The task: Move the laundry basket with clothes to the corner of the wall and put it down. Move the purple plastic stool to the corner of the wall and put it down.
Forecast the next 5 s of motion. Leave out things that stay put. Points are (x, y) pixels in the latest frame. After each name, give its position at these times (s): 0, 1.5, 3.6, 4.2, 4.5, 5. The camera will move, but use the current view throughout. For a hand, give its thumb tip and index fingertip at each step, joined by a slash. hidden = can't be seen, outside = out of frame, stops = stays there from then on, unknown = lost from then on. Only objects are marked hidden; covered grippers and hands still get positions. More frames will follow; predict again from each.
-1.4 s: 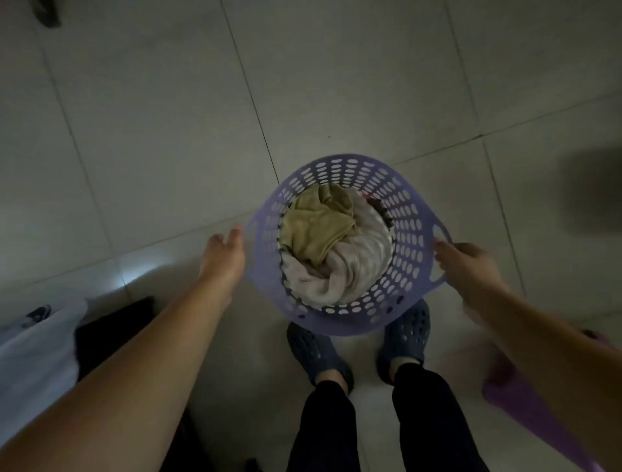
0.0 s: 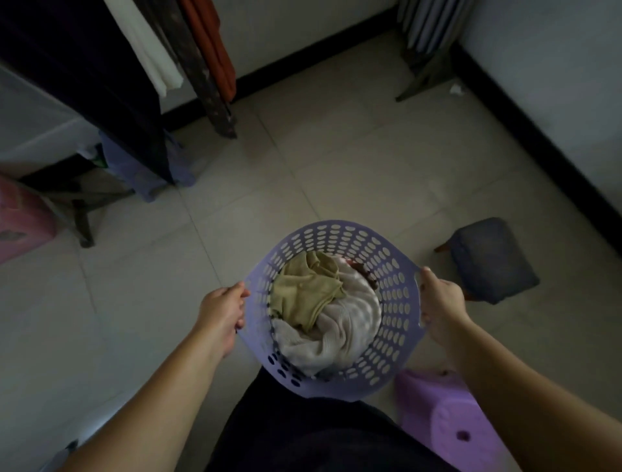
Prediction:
purple laundry basket with clothes: (330, 309) (409, 142) (362, 68) stops
left hand: (242, 285)/(248, 296) (386, 35)/(393, 31) (356, 51)/(358, 48) (407, 60)/(409, 71) (424, 48)/(431, 54) (488, 81)/(499, 69)
right hand: (427, 269)/(416, 291) outside (395, 39)/(394, 43) (448, 24)/(454, 11) (439, 7)/outside (410, 27)/(416, 18)

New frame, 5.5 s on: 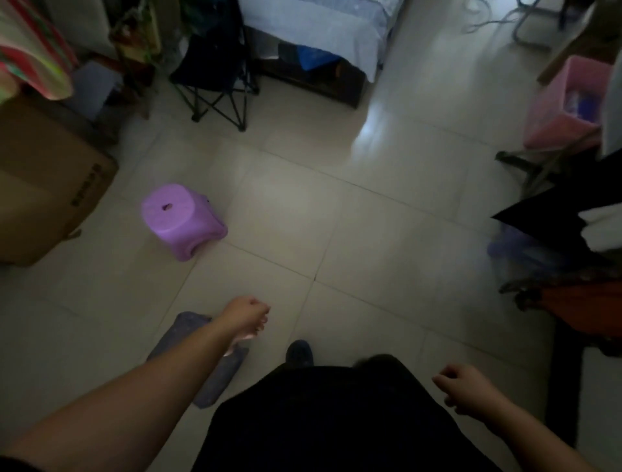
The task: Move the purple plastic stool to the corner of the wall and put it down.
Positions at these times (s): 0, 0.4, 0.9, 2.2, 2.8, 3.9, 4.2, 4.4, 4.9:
purple plastic stool: (181, 219) (181, 219) (181, 219) (183, 223) (192, 203) (362, 230) (413, 250) (427, 262) (450, 303)
left hand: (266, 312)/(266, 316) (238, 280)/(241, 284) (208, 238)/(213, 243) (142, 219)/(154, 217) (144, 183)/(157, 185) (384, 170)/(384, 188) (452, 192)/(450, 208) (469, 208)/(460, 224) (500, 268)/(485, 282)
right hand: (436, 383)/(441, 393) (416, 264)/(425, 268) (275, 155)/(285, 157) (183, 188)/(178, 198) (201, 161)/(193, 174) (427, 243)/(403, 227) (474, 280)/(454, 260) (482, 292)/(464, 271) (490, 348)/(481, 324)

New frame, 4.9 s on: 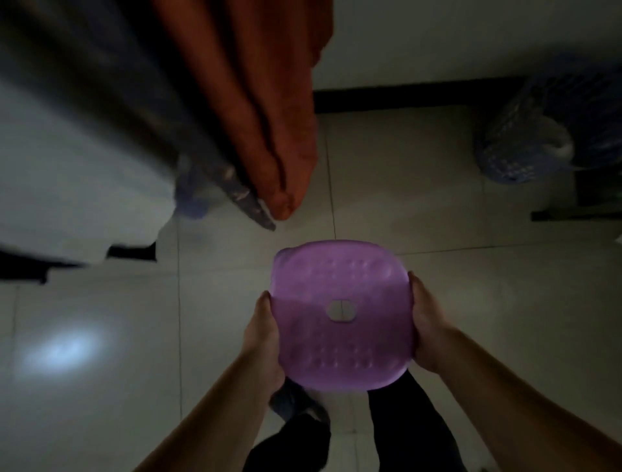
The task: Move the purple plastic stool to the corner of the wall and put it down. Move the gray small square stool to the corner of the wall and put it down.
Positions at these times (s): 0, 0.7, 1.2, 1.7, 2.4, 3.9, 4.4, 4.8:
purple plastic stool: (341, 313) (337, 180) (312, 145) stops
left hand: (267, 296)/(300, 302) (312, 152)/(327, 149) (287, 131)/(291, 135) (284, 151)/(286, 154) (361, 306)/(351, 322) outside outside outside
right hand: (410, 274)/(373, 288) (390, 136)/(370, 142) (353, 118)/(345, 122) (351, 131)/(348, 146) (398, 301)/(399, 320) outside outside outside

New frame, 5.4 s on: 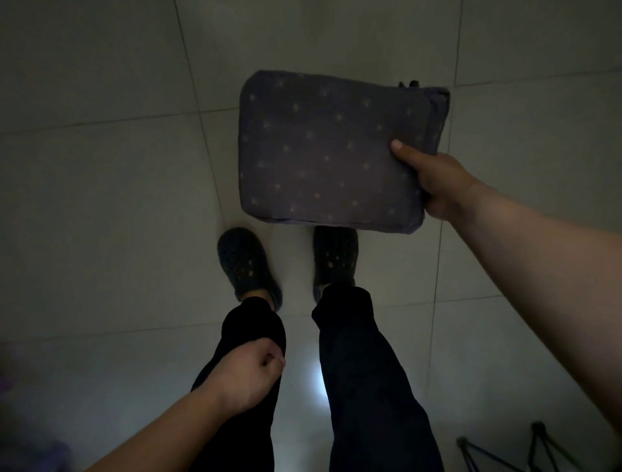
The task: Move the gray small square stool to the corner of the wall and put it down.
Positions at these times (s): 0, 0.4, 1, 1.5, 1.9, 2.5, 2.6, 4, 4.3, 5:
gray cushioned square stool: (338, 151) (302, 155) hidden hidden hidden outside outside outside outside outside
left hand: (281, 360)/(286, 362) (266, 377)/(269, 379) outside outside outside outside outside outside outside outside
right hand: (390, 148)/(388, 149) (322, 124)/(339, 123) unknown

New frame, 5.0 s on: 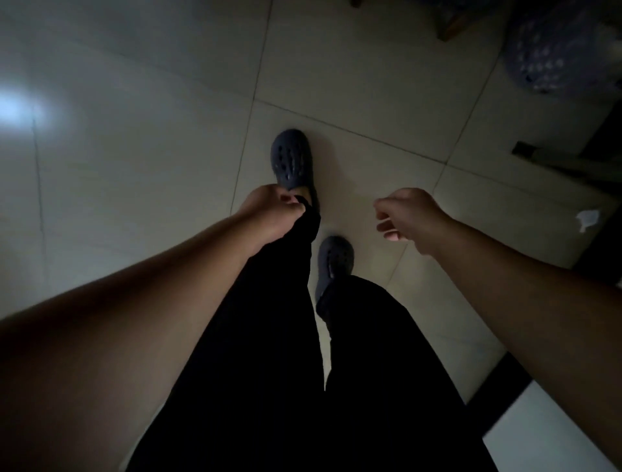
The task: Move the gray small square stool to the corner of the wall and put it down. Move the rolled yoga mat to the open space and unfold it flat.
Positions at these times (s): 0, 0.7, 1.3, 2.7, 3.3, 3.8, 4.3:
left hand: (302, 205)/(300, 203) outside outside outside outside outside outside
right hand: (376, 206)/(376, 213) (377, 458)/outside outside outside outside outside outside

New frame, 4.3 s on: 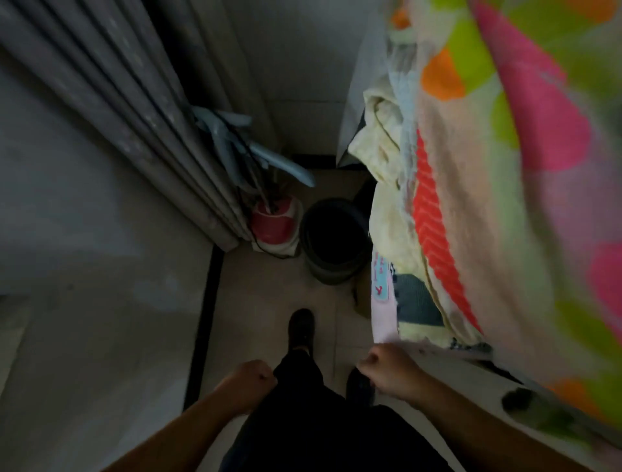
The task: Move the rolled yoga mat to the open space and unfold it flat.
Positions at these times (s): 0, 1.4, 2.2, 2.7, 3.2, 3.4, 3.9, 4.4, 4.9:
rolled black yoga mat: (336, 238) (340, 232) (300, 276) (267, 320) (270, 333) (281, 339) (326, 384) outside outside
left hand: (273, 381)/(271, 392) (330, 254)/(330, 256) (285, 312)/(293, 304) (283, 379)/(278, 374) (278, 411)/(282, 389) (272, 425)/(279, 406) outside outside outside
right hand: (356, 365)/(369, 375) (330, 317)/(334, 324) (341, 346)/(353, 356) (400, 412)/(425, 418) outside outside outside outside outside

